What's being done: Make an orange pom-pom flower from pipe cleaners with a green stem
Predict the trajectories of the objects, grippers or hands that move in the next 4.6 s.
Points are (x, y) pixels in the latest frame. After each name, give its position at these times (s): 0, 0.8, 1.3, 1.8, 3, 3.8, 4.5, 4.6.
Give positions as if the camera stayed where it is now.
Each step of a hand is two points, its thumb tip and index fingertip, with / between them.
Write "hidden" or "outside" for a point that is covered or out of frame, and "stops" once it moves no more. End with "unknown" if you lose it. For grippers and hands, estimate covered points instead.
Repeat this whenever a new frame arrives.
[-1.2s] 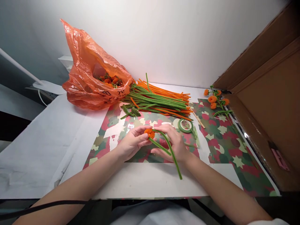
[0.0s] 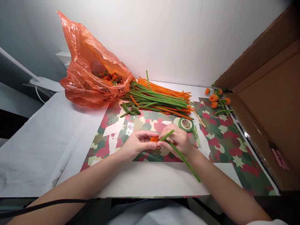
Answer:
left hand: (158, 145)/(159, 137) (160, 148)/(160, 139) (161, 147)/(159, 139) (158, 142)/(158, 147) (159, 149)/(162, 143) (160, 151)/(163, 142) (160, 151)/(162, 144) (160, 151)/(162, 144)
right hand: (157, 143)/(160, 143) (158, 142)/(162, 147) (157, 140)/(159, 146) (159, 149)/(160, 146) (158, 146)/(162, 152) (160, 145)/(167, 152) (160, 146)/(165, 153) (160, 146)/(165, 153)

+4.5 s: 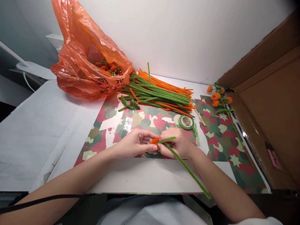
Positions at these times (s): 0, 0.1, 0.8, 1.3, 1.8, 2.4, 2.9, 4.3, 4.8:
orange pipe-cleaner flower with green stem: (156, 141) (156, 141) (157, 143) (155, 139) (157, 136) (157, 140) (155, 137) (153, 134) (153, 134)
left hand: (159, 148)/(161, 141) (159, 149)/(161, 141) (157, 142)/(162, 140) (158, 145)/(155, 137) (153, 140)/(162, 140) (158, 140)/(158, 136) (160, 144)/(158, 134) (155, 136)/(155, 129) (153, 135)/(156, 130)
right hand: (160, 143)/(164, 150) (160, 143)/(164, 150) (161, 142)/(166, 149) (159, 138)/(161, 147) (160, 137)/(167, 143) (159, 140)/(161, 147) (158, 139)/(160, 144) (160, 138)/(157, 138) (165, 135)/(161, 136)

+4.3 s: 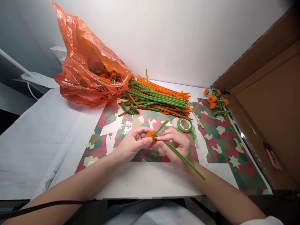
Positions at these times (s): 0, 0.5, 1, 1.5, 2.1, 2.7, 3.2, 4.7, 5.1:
left hand: (154, 139)/(155, 133) (152, 139)/(155, 133) (154, 142)/(156, 137) (155, 140)/(156, 136) (154, 140)/(155, 135) (156, 140)/(152, 133) (157, 141)/(156, 134) (151, 132)/(149, 132) (155, 133)/(156, 131)
right hand: (159, 141)/(156, 142) (164, 139)/(160, 139) (160, 140)/(157, 144) (160, 137)/(155, 142) (157, 139)/(154, 143) (157, 136)/(157, 134) (159, 137)/(158, 139) (155, 135)/(154, 136) (159, 136)/(156, 139)

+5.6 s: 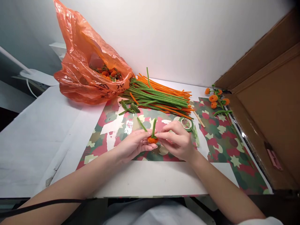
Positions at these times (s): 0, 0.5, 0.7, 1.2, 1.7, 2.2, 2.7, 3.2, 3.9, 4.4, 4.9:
left hand: (155, 132)/(155, 135) (156, 133)/(154, 135) (156, 133)/(153, 133) (157, 133)/(154, 136) (159, 137)/(156, 136) (160, 141)/(156, 137) (158, 137)/(156, 137) (154, 138)/(157, 139) (153, 130)/(152, 132) (156, 135)/(154, 139) (154, 134)/(154, 136)
right hand: (161, 137)/(156, 138) (161, 136)/(156, 138) (161, 135)/(156, 138) (160, 140)/(154, 144) (161, 138)/(157, 142) (160, 142)/(155, 143) (162, 136)/(158, 139) (157, 135)/(157, 140) (163, 135)/(157, 136) stops

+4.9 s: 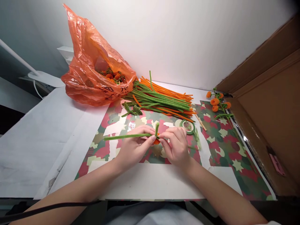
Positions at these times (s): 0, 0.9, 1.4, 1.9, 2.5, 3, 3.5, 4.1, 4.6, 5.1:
orange pipe-cleaner flower with green stem: (156, 139) (153, 150) (157, 136) (158, 138) (157, 139) (160, 142) (158, 137) (158, 139) stops
left hand: (157, 137)/(157, 138) (162, 139)/(160, 145) (158, 142)/(159, 132) (157, 134)/(156, 134) (158, 138)/(158, 138) (158, 139)/(157, 141) (158, 137)/(159, 134) (159, 138)/(159, 136) stops
right hand: (162, 138)/(160, 138) (160, 140)/(155, 136) (165, 137)/(165, 136) (162, 141)/(162, 139) (163, 142)/(164, 141) (166, 139)/(168, 139) (164, 146)/(162, 150) (160, 146)/(166, 140) (163, 143)/(168, 140) (163, 142)/(166, 129)

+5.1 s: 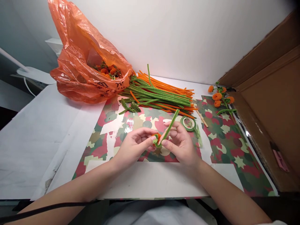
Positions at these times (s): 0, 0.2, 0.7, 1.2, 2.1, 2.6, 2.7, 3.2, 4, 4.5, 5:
orange pipe-cleaner flower with green stem: (157, 139) (156, 136) stops
left hand: (159, 137)/(158, 135) (155, 134)/(154, 132) (157, 135)/(153, 133) (155, 132)/(151, 132) (153, 133)/(148, 141) (157, 134)/(154, 143) (157, 133)/(156, 142) (157, 134)/(151, 141) (157, 135)/(150, 144) stops
right hand: (162, 140)/(165, 126) (161, 141)/(174, 129) (163, 137)/(159, 136) (158, 141)/(160, 136) (162, 137)/(157, 137) (161, 139)/(161, 138) (159, 139)/(160, 140) (160, 138)/(163, 137) (162, 137)/(166, 137) (162, 136)/(166, 139) (162, 138)/(165, 141)

